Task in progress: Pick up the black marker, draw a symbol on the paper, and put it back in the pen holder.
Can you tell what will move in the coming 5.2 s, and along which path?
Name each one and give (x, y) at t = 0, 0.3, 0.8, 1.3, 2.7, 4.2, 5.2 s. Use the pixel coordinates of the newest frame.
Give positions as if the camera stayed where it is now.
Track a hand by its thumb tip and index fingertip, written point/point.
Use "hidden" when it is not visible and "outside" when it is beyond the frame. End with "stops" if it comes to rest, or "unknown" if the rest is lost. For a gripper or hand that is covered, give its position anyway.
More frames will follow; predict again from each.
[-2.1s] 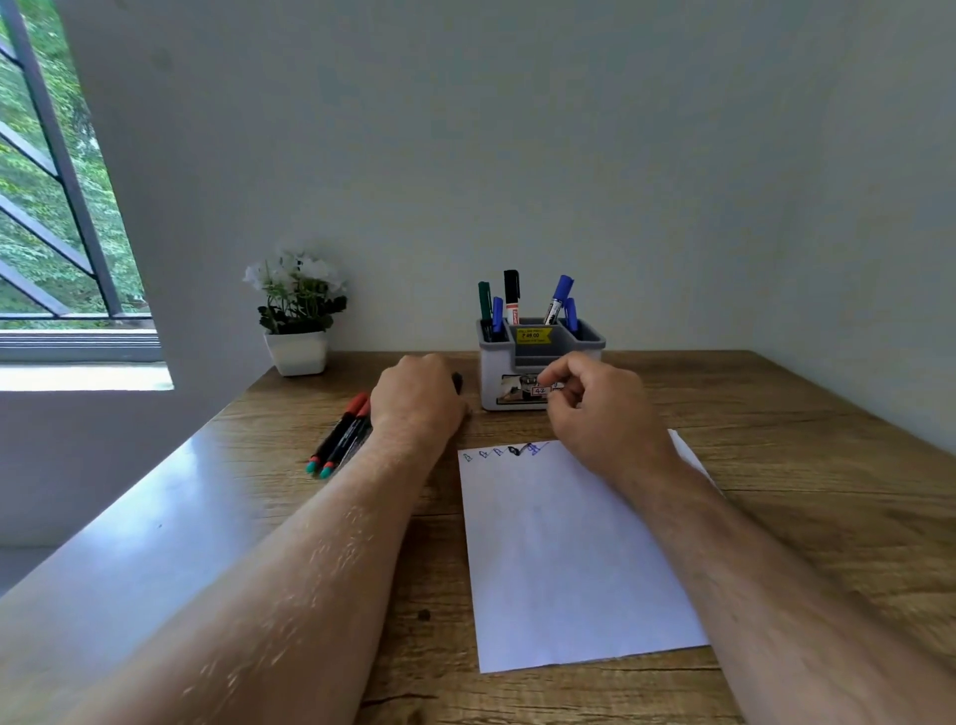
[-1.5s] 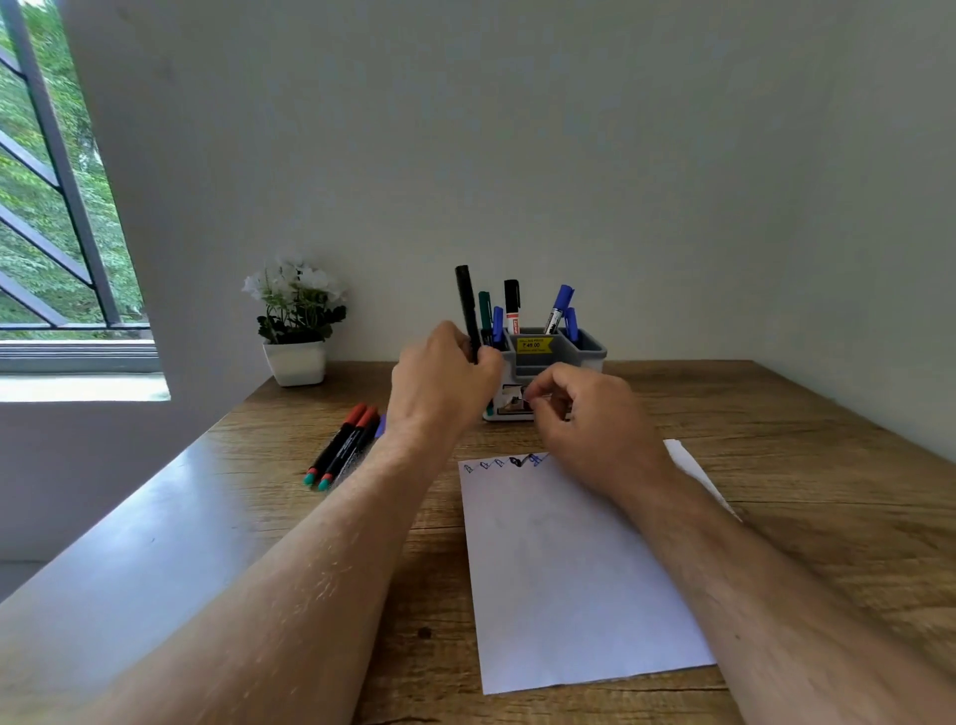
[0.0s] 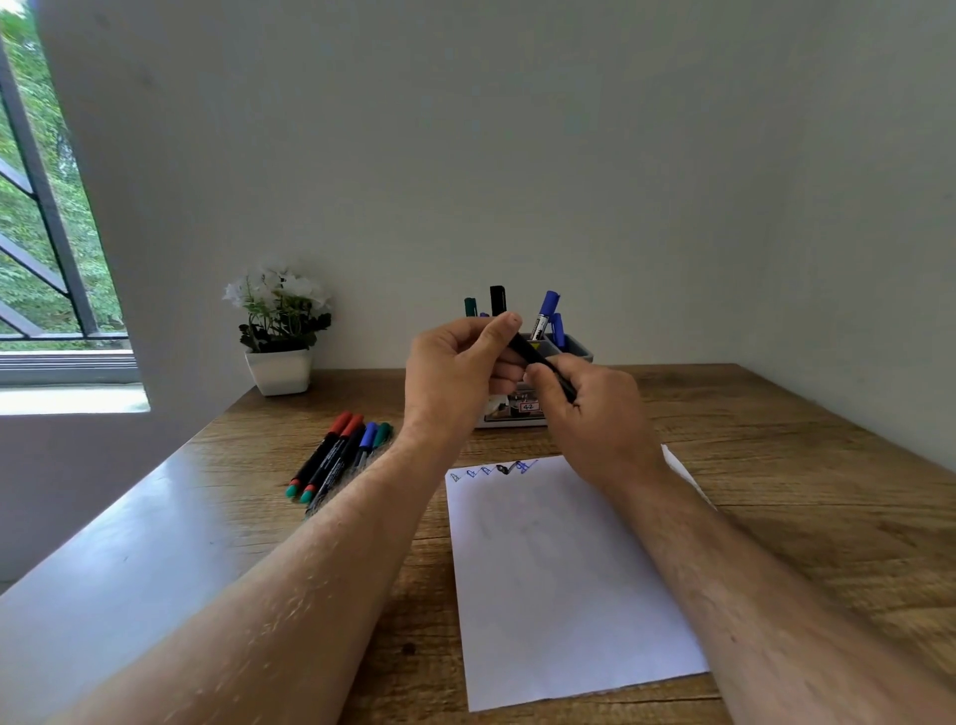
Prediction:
black marker: (538, 360) (542, 367) (560, 370) (569, 333) (586, 402) (590, 403) (604, 383)
left hand: (514, 317)/(520, 332) (519, 325)/(522, 333) (494, 315)/(496, 321) (475, 325)/(503, 300) (531, 487)/(527, 470) (528, 493)/(529, 474) (529, 417)/(535, 417)
right hand: (537, 362)/(527, 374) (534, 363)/(527, 366) (545, 354)/(557, 398) (571, 347)/(555, 330) (535, 441)/(550, 452) (545, 435)/(563, 447) (560, 374)/(558, 385)

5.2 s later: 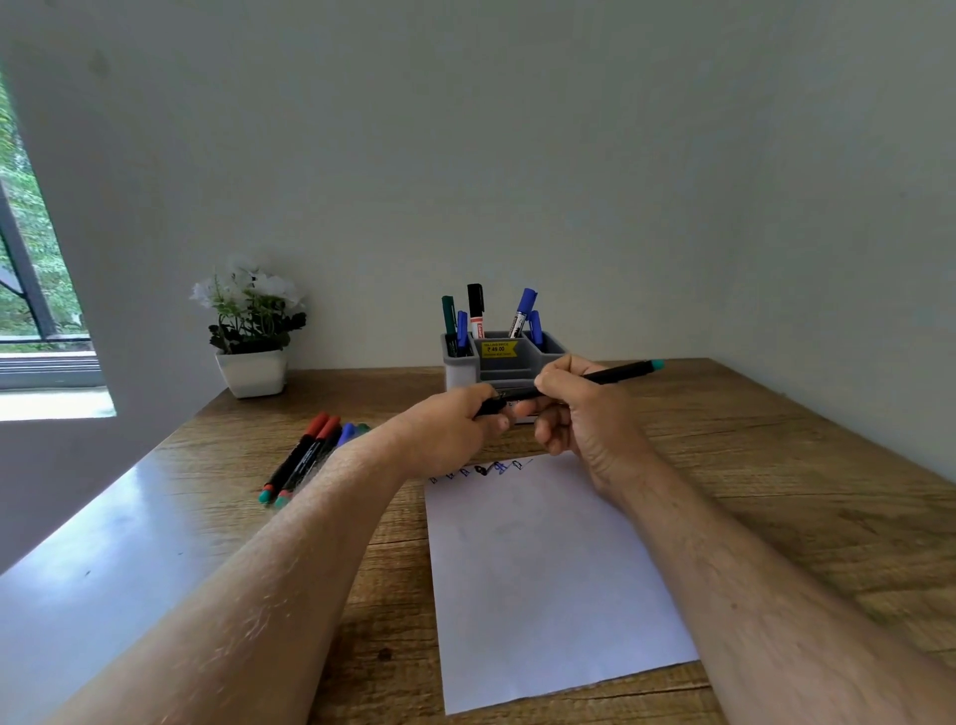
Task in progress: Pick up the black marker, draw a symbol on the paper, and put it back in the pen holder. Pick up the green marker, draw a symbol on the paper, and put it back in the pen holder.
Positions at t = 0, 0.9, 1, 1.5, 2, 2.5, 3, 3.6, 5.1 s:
black marker: (580, 381) (499, 369) (496, 374) (491, 375) (487, 372) (529, 276) (549, 311) (542, 329) (542, 329)
green marker: (361, 431) hidden hidden hidden hidden hidden hidden hidden (412, 463)
left hand: (507, 416)/(513, 415) (445, 324)/(450, 328) (442, 322)/(437, 326) (454, 340)/(434, 338) (476, 347)/(435, 317) (533, 256)/(496, 219) (562, 316)/(549, 274) (515, 305)/(496, 300) (439, 434)/(390, 427)
right hand: (536, 373)/(535, 383) (517, 380)/(517, 370) (507, 389)/(510, 376) (505, 388)/(506, 385) (512, 376)/(505, 382) (568, 368)/(554, 383) (555, 395)/(541, 411) (543, 399)/(532, 416) (529, 411)/(512, 422)

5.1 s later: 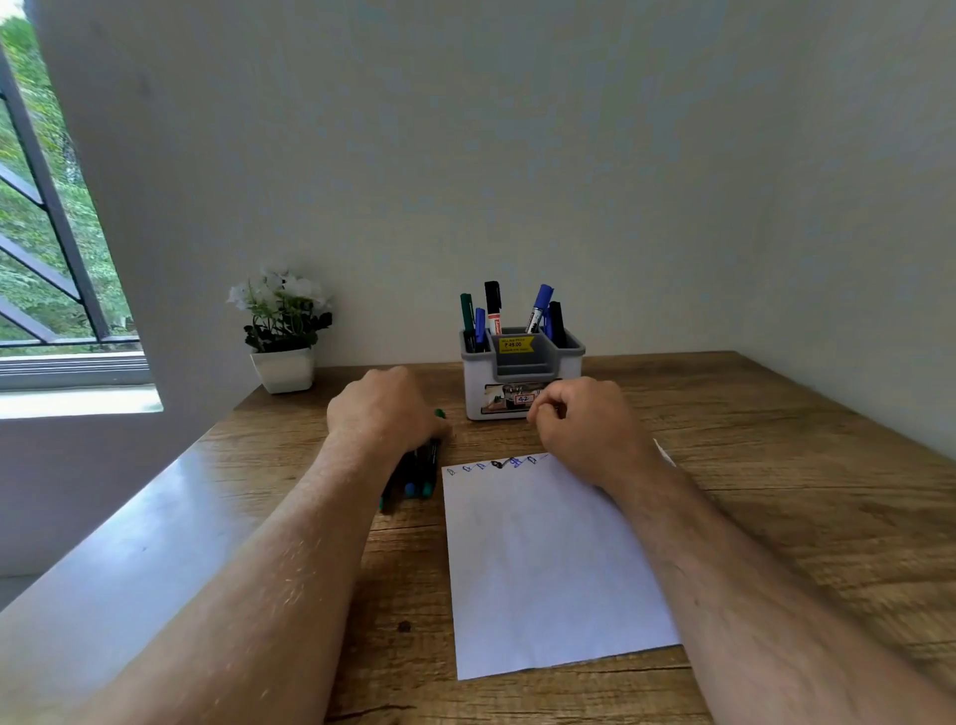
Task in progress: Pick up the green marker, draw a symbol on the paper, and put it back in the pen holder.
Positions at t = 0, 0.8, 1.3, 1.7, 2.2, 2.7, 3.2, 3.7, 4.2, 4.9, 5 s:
green marker: (432, 453) (491, 372) (523, 370) (530, 369) (533, 368) (539, 339) (559, 321) (607, 402) (597, 407) stops
left hand: (458, 426)/(412, 419) (489, 325)/(492, 355) (504, 332)/(504, 325) (498, 331)/(493, 335) (489, 327)/(491, 334) (449, 342)/(485, 327) (508, 365)/(515, 395) (538, 463)/(542, 453) (546, 480)/(536, 461) stops
right hand: (544, 404)/(528, 414) (504, 372)/(512, 400) (537, 387)/(529, 392) (518, 365)/(510, 364) (514, 362)/(525, 391) (547, 354)/(538, 313) (574, 350)/(560, 327) (556, 409)/(556, 413) (550, 433)/(564, 444) stops

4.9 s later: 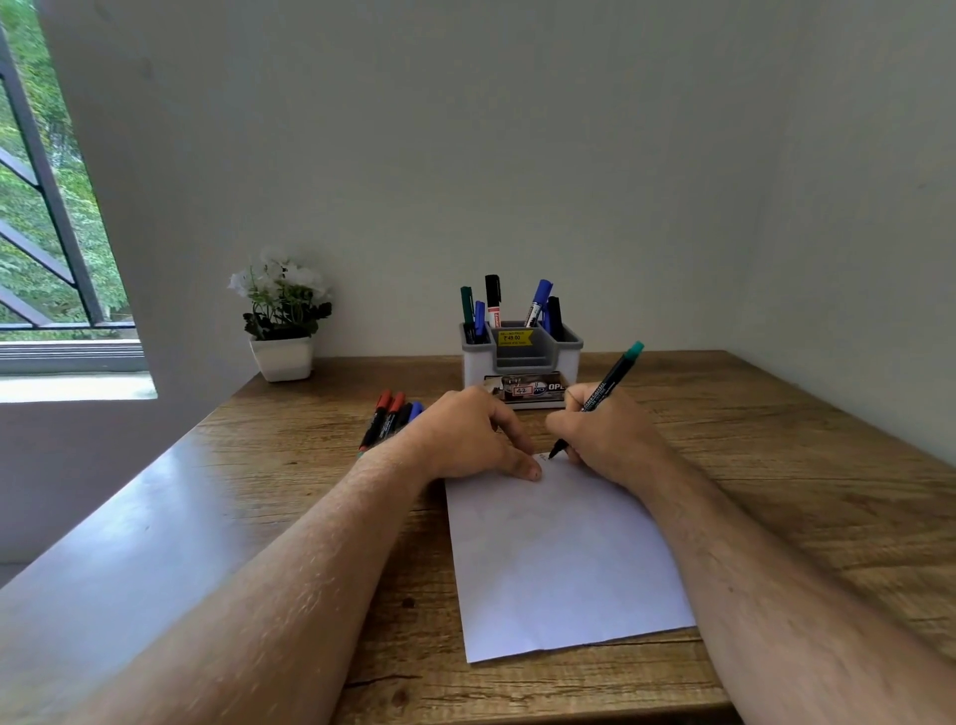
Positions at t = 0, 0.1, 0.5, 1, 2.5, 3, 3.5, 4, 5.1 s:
green marker: (596, 399) (591, 400) (592, 402) (600, 391) (568, 359) (566, 351) (556, 348) (498, 299) (563, 318)
left hand: (543, 467)/(534, 449) (542, 467)/(533, 448) (543, 469)/(534, 449) (538, 408)/(535, 414) (501, 354)/(494, 353) (513, 365)/(495, 350) (525, 353)/(500, 333) (471, 283)/(445, 255) (569, 293)/(554, 280)
right hand: (548, 421)/(561, 433) (548, 423)/(560, 434) (546, 430)/(563, 439) (556, 410)/(571, 420) (538, 366)/(532, 351) (548, 349)/(539, 356) (554, 339)/(544, 350) (563, 360)/(567, 404) (550, 363)/(563, 403)

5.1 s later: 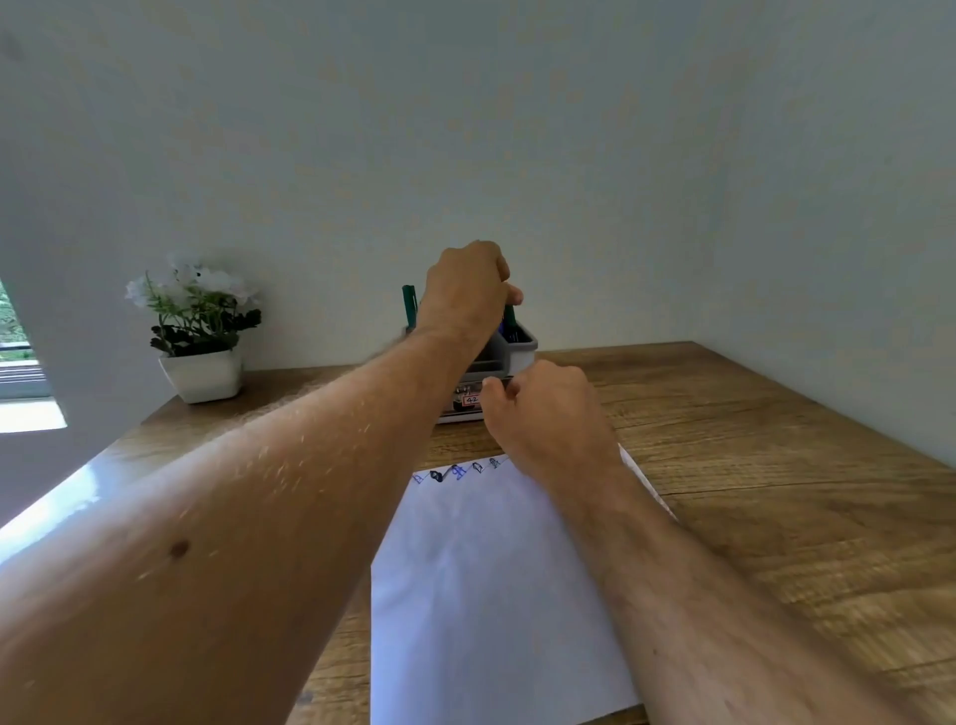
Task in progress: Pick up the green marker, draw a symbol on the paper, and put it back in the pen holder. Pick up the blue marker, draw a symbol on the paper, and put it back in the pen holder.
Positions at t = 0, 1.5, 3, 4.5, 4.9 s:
blue marker: hidden (370, 435) (477, 365) (508, 347) (551, 322)
left hand: (518, 289)/(502, 274) (389, 376)/(358, 388) (448, 321)/(455, 344) (392, 318)/(435, 316) (521, 450)/(499, 424)
right hand: (497, 369)/(513, 414) (462, 388)/(495, 439) (468, 359)/(456, 365) (505, 347)/(485, 336) (550, 322)/(533, 285)

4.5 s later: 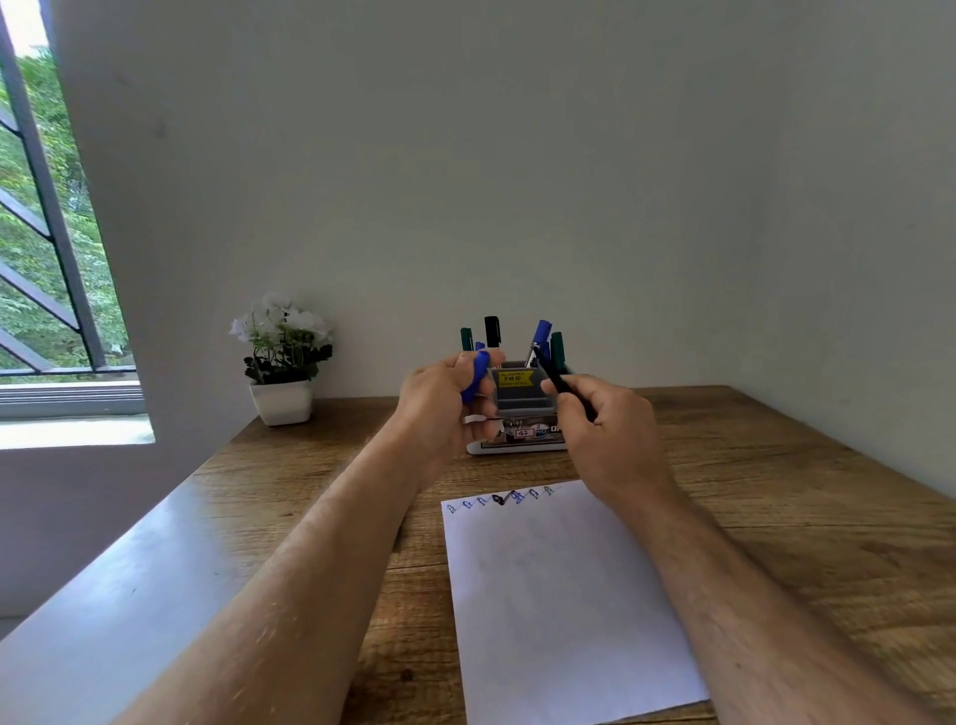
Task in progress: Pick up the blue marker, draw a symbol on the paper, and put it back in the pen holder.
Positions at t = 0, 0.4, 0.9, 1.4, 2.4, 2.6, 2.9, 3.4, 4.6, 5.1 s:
blue marker: (565, 387) (605, 367) (636, 400) (613, 443) (602, 443) (597, 444) (600, 444) (604, 436) (591, 422) (562, 407)
left hand: (465, 358)/(502, 358) (579, 478)/(556, 455) (554, 525)/(550, 490) (548, 525)/(530, 492) (547, 521)/(535, 489) (548, 523)/(535, 490) (549, 522)/(535, 491) (548, 523)/(535, 490) (520, 444)/(542, 438) (511, 397)/(490, 376)
right hand: (563, 387)/(544, 377) (605, 367)/(589, 335) (592, 369)/(580, 399) (568, 465)/(565, 463) (560, 463)/(571, 475) (557, 465)/(566, 478) (559, 468)/(572, 480) (565, 459)/(580, 467) (562, 413)/(565, 420) (568, 405)/(562, 403)

